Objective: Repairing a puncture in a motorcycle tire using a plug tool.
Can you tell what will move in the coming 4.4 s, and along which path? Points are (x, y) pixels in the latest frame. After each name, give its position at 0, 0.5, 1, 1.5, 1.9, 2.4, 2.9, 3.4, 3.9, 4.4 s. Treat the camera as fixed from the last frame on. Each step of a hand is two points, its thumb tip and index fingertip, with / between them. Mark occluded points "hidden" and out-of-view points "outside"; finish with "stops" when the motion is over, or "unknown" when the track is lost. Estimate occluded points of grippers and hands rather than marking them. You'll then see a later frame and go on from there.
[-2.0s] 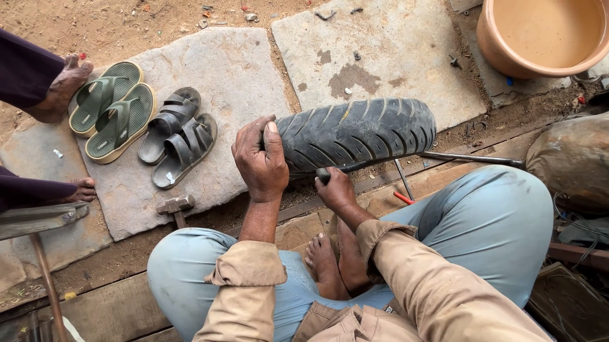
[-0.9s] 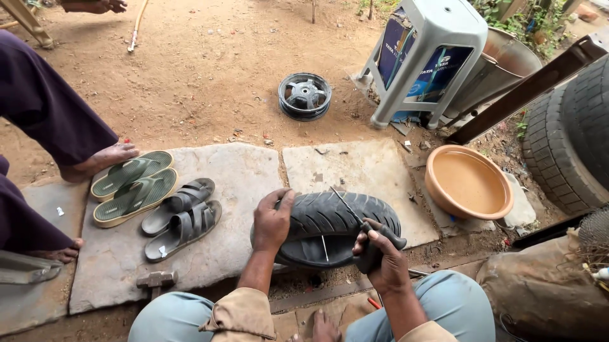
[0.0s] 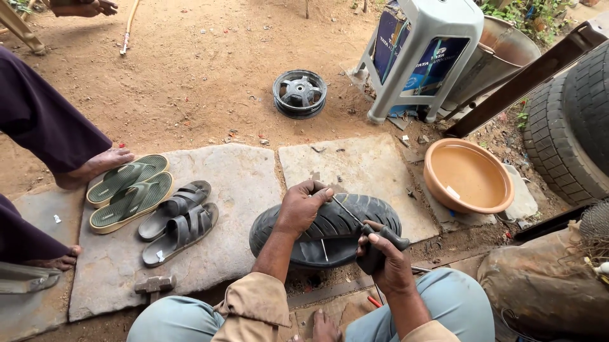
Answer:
black motorcycle tire: (325, 228) (325, 228) (327, 222) (325, 219) (328, 217) (343, 214) (344, 216) (345, 223) (340, 231) (348, 226)
black-handled tire plug tool: (373, 240) (376, 241) (355, 263) (330, 246) (327, 254) (327, 253) (325, 256) (330, 278) (320, 283) (321, 283)
left hand: (331, 191)/(331, 195) (308, 175)/(311, 185) (316, 198)/(300, 194) (318, 200)/(296, 190) (312, 201)/(294, 191) (313, 204)/(295, 194) (316, 210)/(298, 196) (316, 215)/(297, 201) (317, 217)/(300, 205) (318, 215)/(302, 200)
right hand: (374, 237)/(366, 223) (376, 237)/(368, 222) (348, 276)/(340, 267) (320, 255)/(324, 247) (318, 260)/(323, 252) (319, 259)/(325, 252) (316, 256)/(325, 263) (324, 260)/(323, 262) (323, 264)/(318, 273) (323, 265)/(317, 272)

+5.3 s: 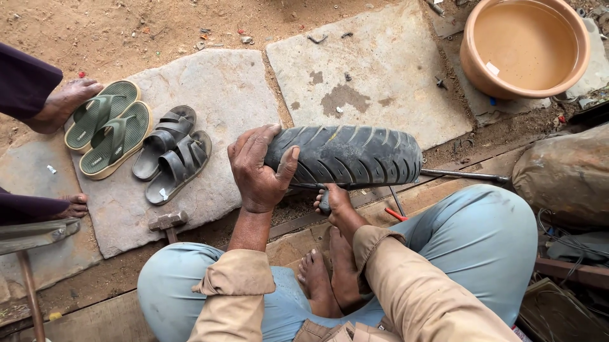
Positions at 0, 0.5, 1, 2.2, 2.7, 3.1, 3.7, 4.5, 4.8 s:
right hand: (325, 182)/(321, 190) (325, 183)/(321, 191) (327, 183)/(321, 191) (321, 186)/(320, 187) (337, 200)/(336, 201) (342, 203)/(342, 206) (320, 175)/(323, 180) (325, 178)/(325, 183) (329, 182)/(329, 184)

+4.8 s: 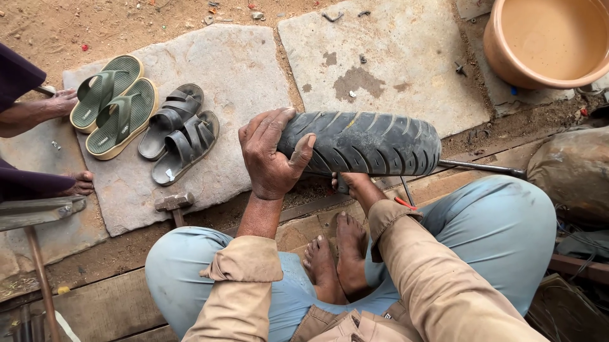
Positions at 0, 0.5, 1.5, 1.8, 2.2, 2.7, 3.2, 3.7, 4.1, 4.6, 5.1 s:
black motorcycle tire: (356, 144) (357, 143) (340, 151) (338, 150) (339, 145) (352, 142) (355, 137) stops
black-handled tire plug tool: (342, 184) (340, 178) (342, 169) (342, 171) (342, 172) (344, 177) (338, 179) stops
left hand: (315, 138)/(293, 115) (312, 131)/(289, 110) (309, 127)/(288, 107) stops

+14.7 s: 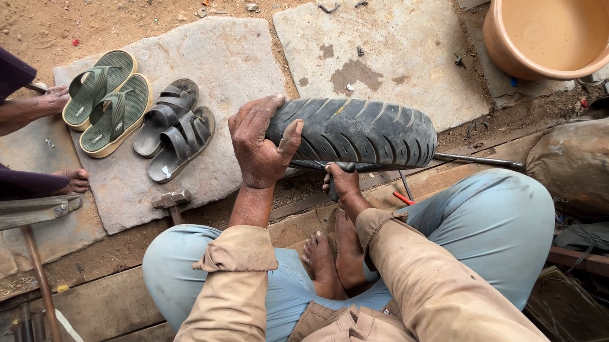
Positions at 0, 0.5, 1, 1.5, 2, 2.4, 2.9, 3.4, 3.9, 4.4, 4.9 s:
black motorcycle tire: (349, 135) (348, 135) (347, 135) (346, 134) (346, 134) (347, 135) (345, 132) (344, 135) (323, 117) (294, 159) (280, 141)
black-handled tire plug tool: (336, 176) (336, 175) (336, 173) (336, 172) (337, 171) (330, 169) (330, 167) (334, 168) (341, 152) (412, 148) (378, 179)
left hand: (304, 125)/(283, 101) (303, 123)/(282, 101) (302, 124)/(281, 102) (302, 123)/(280, 101) (299, 123)/(277, 102) (297, 121)/(278, 101) (298, 121)/(275, 99) (297, 122)/(277, 102) (281, 136)/(250, 128) (317, 155)/(253, 95) (300, 99)/(239, 81)
right hand: (328, 166)/(326, 167) (328, 166)/(326, 168) (325, 166)/(324, 166) (324, 166)/(323, 165) (325, 163)/(325, 168) (317, 165)/(320, 166) (316, 166)/(317, 166) (320, 166)/(320, 167) (328, 158)/(331, 155) (394, 147)/(414, 132) (373, 168)/(370, 170)

